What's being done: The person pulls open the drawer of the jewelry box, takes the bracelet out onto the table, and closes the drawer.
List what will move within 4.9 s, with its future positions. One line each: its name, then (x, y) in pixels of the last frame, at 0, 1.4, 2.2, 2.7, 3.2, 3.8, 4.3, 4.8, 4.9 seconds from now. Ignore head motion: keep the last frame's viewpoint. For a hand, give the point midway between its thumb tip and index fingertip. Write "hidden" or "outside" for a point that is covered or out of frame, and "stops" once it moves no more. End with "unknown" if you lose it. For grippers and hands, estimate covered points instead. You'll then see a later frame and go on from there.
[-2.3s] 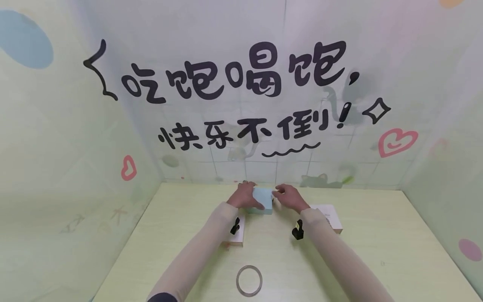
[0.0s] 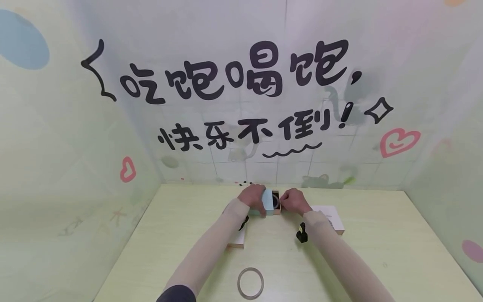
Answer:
right hand: (276, 203) (285, 203) (288, 202) (291, 202) (281, 192) (272, 200) stops

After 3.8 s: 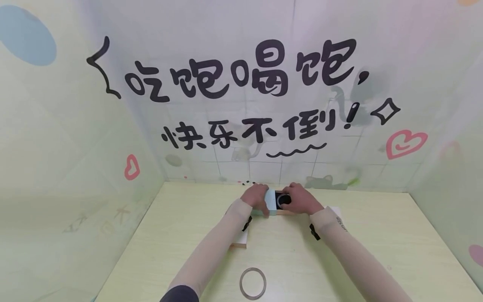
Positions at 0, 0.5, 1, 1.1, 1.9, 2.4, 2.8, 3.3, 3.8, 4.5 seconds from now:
translucent brownish bangle: (285, 200) (285, 199) (284, 198) (285, 197) (282, 209) (274, 230) (273, 240) stops
right hand: (275, 200) (274, 201) (275, 199) (274, 199) (270, 206) (262, 228) (260, 240) (259, 243) (260, 240) (272, 214)

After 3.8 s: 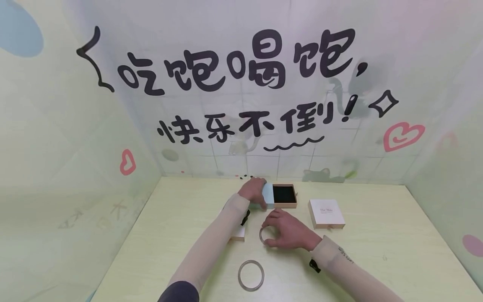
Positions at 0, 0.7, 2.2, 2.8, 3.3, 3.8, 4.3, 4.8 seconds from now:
right hand: (258, 235) (270, 209) (290, 195) (290, 196) (288, 197) (284, 196) (279, 196) (270, 196)

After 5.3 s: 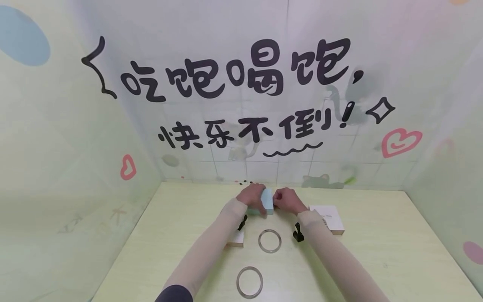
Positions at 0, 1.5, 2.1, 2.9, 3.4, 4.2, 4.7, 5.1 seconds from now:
left hand: (259, 202) (249, 202) (249, 197) (250, 191) (251, 191) (284, 187) (306, 203) (307, 207)
right hand: (267, 201) (261, 195) (267, 199) (273, 205) (273, 206) (301, 202) (329, 216) (333, 223)

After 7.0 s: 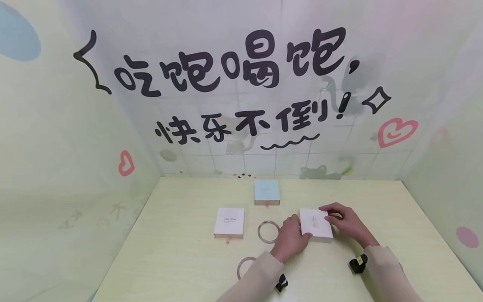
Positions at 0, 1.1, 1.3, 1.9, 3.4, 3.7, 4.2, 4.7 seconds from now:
white jewelry box: (315, 225) (318, 226) (319, 226) (319, 226) (323, 226) (325, 226) (327, 227) (329, 226)
left hand: (299, 230) (312, 222) (312, 226) stops
right hand: (315, 213) (322, 215) (322, 222) (324, 225) (336, 226) (340, 226) (344, 226) (347, 226)

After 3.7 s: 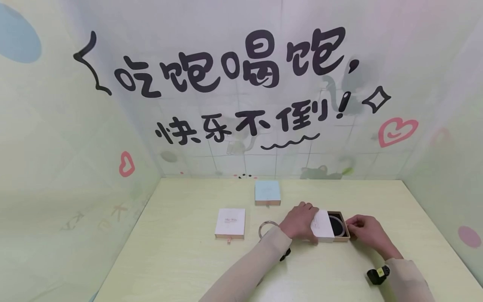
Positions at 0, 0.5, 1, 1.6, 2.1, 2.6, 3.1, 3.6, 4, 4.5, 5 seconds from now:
translucent grayish bangle: (336, 226) (336, 226) (336, 226) (336, 226) (336, 226) (343, 226) (341, 225) (342, 224) (344, 222) (338, 236) (327, 268)
right hand: (341, 226) (345, 226) (348, 225) (349, 224) (341, 219) (328, 226) (326, 227) (324, 226) (329, 221) (323, 232) (312, 266)

